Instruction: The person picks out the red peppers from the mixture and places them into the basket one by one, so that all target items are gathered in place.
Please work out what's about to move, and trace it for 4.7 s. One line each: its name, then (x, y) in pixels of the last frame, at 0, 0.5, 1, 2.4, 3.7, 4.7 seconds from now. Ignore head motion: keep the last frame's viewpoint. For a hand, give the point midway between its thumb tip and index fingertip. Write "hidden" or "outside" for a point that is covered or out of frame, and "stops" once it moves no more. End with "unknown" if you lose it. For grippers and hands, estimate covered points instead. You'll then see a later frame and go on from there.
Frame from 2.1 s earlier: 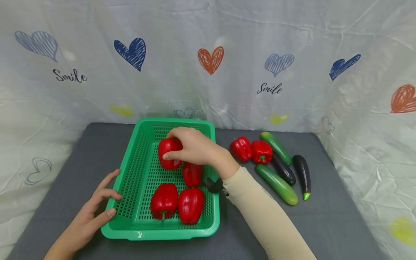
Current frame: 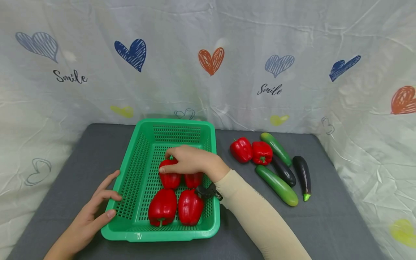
right hand: (162, 166) (161, 156) (167, 148) (230, 129) (235, 144) (232, 145)

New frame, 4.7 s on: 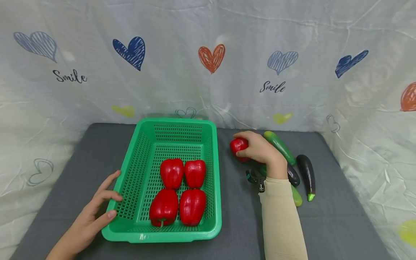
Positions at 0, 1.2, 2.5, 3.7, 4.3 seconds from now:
red bell pepper: (240, 148) (238, 139) (224, 132) (195, 137) (192, 140)
right hand: (234, 145) (232, 137) (218, 130) (191, 134) (187, 138)

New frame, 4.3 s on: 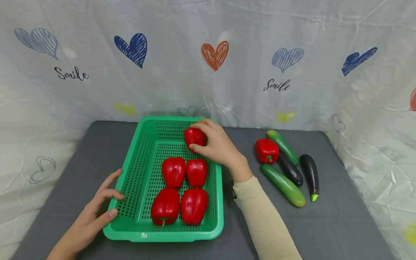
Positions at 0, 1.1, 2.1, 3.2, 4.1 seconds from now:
red bell pepper: (194, 139) (195, 142) (189, 146) stops
right hand: (189, 136) (189, 138) (192, 139) (192, 139) (197, 138)

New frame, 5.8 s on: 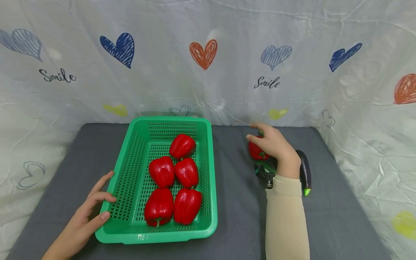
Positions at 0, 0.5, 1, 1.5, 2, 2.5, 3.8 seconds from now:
red bell pepper: (258, 149) (259, 148) (259, 148) (257, 148) (253, 142) (252, 137) (216, 136)
right hand: (247, 131) (251, 138) (253, 141) (253, 141) (249, 135) (248, 130) (211, 131)

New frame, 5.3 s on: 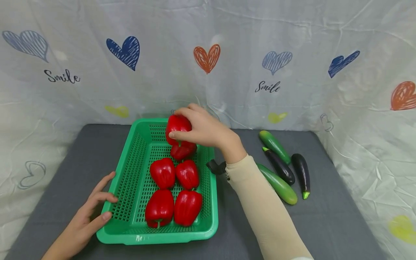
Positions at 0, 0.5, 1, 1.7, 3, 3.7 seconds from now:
red bell pepper: (179, 130) (166, 131) (161, 140) (162, 148) (165, 149) (162, 148)
right hand: (170, 125) (157, 125) (151, 133) (153, 143) (159, 145) (161, 145)

